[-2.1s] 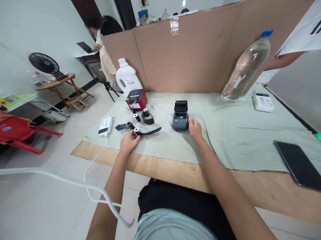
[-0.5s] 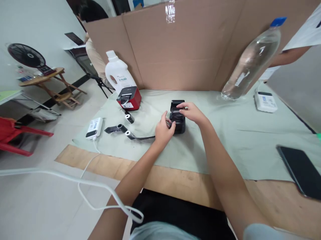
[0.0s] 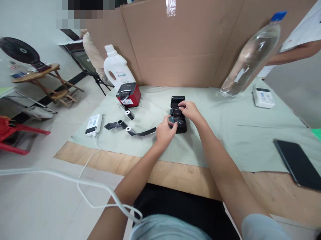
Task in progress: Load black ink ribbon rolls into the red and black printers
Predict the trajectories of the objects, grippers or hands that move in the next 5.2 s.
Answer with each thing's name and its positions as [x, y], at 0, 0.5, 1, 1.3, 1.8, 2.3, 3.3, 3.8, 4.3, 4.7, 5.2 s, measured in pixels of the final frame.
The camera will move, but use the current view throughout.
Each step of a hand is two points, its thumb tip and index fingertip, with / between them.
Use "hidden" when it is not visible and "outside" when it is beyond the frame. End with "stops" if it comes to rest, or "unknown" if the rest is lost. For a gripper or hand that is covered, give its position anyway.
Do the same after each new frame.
black portable printer: [179, 117] [178, 116] [178, 116] [177, 118] [176, 121] [174, 119] [239, 110] [242, 109] stops
red printer with black lid: [128, 95] [128, 95] [128, 95] [128, 95] [128, 95] [128, 95] [128, 95] [128, 95] [134, 92] [172, 102] [177, 117]
black ribbon roll with long tail: [130, 131] [130, 131] [130, 131] [130, 131] [130, 131] [130, 131] [124, 129] stops
left hand: [175, 123]/[171, 116] [179, 128]/[172, 117] [178, 129]/[173, 116] [175, 131]/[178, 121] [174, 133]/[180, 133] [169, 134]/[176, 134] [128, 130]/[119, 119] [117, 94]/[117, 95] unknown
right hand: [180, 108]/[176, 106] [180, 108]/[178, 106] [182, 111]/[182, 107] [180, 102]/[181, 95] [178, 112]/[178, 105] [166, 119]/[175, 106] [230, 107]/[243, 98] [145, 103]/[147, 93] [138, 98]/[142, 84] [175, 113]/[184, 98] [181, 128]/[191, 114]

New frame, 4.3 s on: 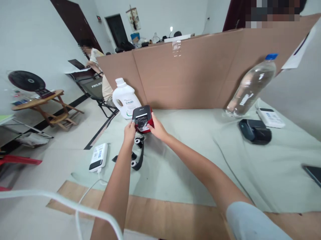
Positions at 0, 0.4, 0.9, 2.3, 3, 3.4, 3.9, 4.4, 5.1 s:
red printer with black lid: [143, 119] [186, 131] [194, 146] stops
black ribbon roll: [133, 155] [133, 155] [133, 155] [133, 155] [133, 155] [133, 155] [133, 155] [126, 154] [190, 147]
black ribbon roll: hidden hidden hidden [192, 145] [121, 129] [115, 140] [119, 148] stops
right hand: [147, 126]/[151, 111] [192, 142]/[198, 126] [201, 160]/[208, 142] [201, 159]/[207, 142] [200, 158]/[206, 141] [200, 159]/[206, 141] [200, 159]/[206, 142] [201, 159]/[210, 141] [198, 152]/[191, 142]

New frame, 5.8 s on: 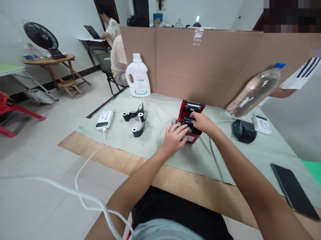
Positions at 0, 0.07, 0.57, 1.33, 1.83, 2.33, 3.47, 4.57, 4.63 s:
red printer with black lid: [191, 123] [191, 123] [190, 122] [189, 126] [190, 127] [189, 126] [183, 122] [143, 97] [143, 97]
left hand: [186, 136]/[190, 129] [186, 136]/[190, 128] [187, 136]/[190, 128] [182, 131]/[183, 119] [180, 128]/[182, 119] [180, 128]/[182, 116] [171, 122]/[173, 114] [137, 97]/[139, 93] [136, 97]/[139, 93]
right hand: [193, 122]/[189, 118] [192, 123]/[188, 119] [204, 105]/[205, 105] [199, 125]/[202, 118] [200, 124]/[198, 120] [200, 123]/[196, 122] [182, 134]/[188, 116] [142, 102]/[148, 91] [141, 102]/[147, 91]

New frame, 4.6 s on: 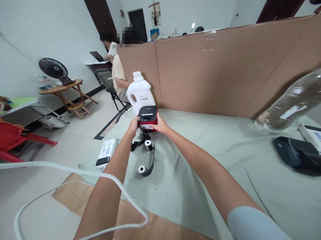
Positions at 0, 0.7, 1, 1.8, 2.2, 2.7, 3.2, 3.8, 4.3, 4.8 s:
black portable printer: [297, 155] [297, 155] [287, 153] [263, 150] [211, 152] [205, 161] [207, 165] stops
black ribbon roll: [134, 145] [133, 143] [139, 142] [144, 142] [145, 145] stops
left hand: [140, 120]/[143, 113] [148, 134]/[142, 130] [145, 135]/[144, 134] [145, 141]/[144, 137] [181, 155]/[182, 150] [198, 159]/[200, 152] [197, 160]/[200, 158] [199, 160]/[198, 163] stops
right hand: [147, 126]/[152, 111] [244, 134]/[250, 123] unknown

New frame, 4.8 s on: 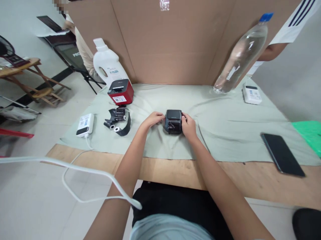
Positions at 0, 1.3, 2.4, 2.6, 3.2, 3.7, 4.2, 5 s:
black ribbon roll: hidden hidden hidden hidden [174, 121] [174, 120] [137, 106] [141, 114]
left hand: [164, 118]/[164, 121] [166, 118]/[165, 119] [165, 116]/[167, 115] [166, 116]/[169, 114] [167, 112]/[169, 108] [172, 116]/[175, 114] [140, 106]/[134, 105] [147, 117]/[141, 117]

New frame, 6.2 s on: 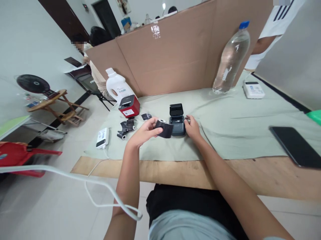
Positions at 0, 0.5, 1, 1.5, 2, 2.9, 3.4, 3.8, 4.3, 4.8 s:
black portable printer: [177, 122] [178, 121] [177, 121] [177, 121] [177, 125] [176, 121] [224, 100] [225, 104] stops
red printer with black lid: [129, 107] [129, 107] [129, 107] [129, 107] [129, 107] [129, 107] [129, 107] [129, 107] [129, 106] [131, 91]
black ribbon roll with long tail: [162, 127] [176, 124] [178, 125] [177, 127] [178, 132] hidden hidden hidden hidden hidden
left hand: [163, 129]/[162, 126] [175, 119]/[176, 118] [174, 119]/[173, 112] [176, 134]/[167, 126] [177, 142]/[180, 140] [182, 148]/[186, 146] [181, 150]/[184, 152] [140, 121]/[143, 120] [122, 108]/[125, 107] [122, 94]/[125, 92]
right hand: [185, 119]/[185, 116] [187, 120]/[187, 116] [187, 119]/[187, 115] [183, 110]/[184, 105] [182, 119]/[182, 114] [173, 125]/[178, 113] [218, 102]/[229, 93] [200, 102]/[208, 88] [131, 113]/[135, 107] [133, 98]/[137, 82]

